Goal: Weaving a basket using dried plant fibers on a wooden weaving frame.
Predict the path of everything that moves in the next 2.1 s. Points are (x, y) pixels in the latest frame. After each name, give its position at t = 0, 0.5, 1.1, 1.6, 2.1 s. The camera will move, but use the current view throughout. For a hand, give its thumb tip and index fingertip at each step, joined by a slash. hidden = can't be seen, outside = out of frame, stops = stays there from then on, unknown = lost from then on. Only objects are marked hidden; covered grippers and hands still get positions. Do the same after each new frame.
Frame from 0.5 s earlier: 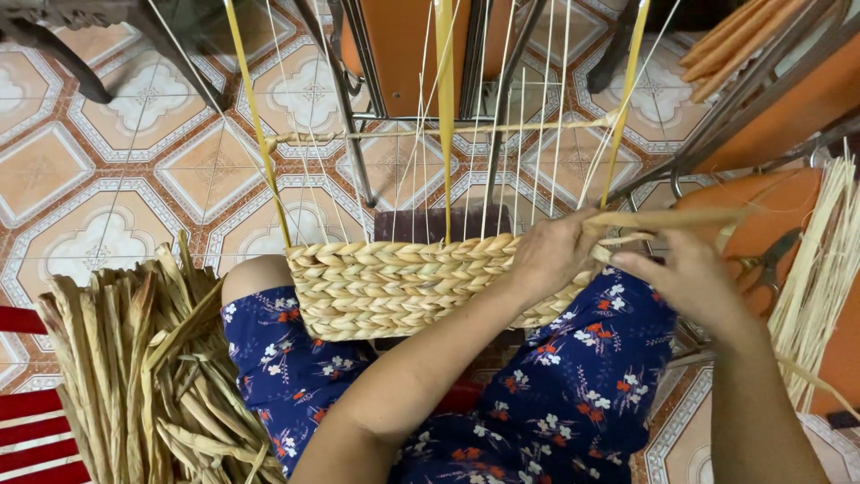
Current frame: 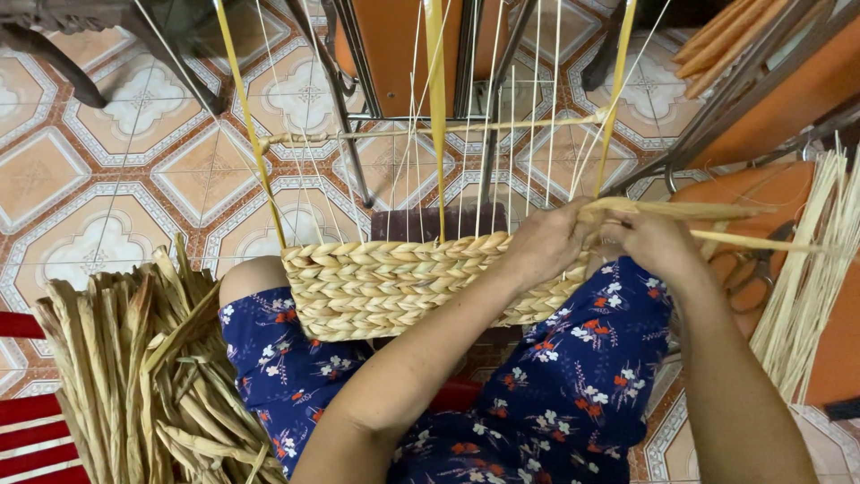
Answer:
wide dried fiber strand: (672, 210) (686, 266) (703, 318) (618, 321) (530, 329)
narrow dried fiber strand: (739, 241) (573, 183) (587, 145) (534, 285) (552, 180)
left hand: (599, 217)/(593, 200) (587, 226)/(575, 210) (590, 235)/(580, 239) (545, 320)/(536, 314) (565, 233)/(554, 207)
right hand: (598, 226)/(602, 218) (598, 231)/(588, 217) (589, 241)/(582, 226) (600, 242)/(592, 216) (585, 216)/(580, 209)

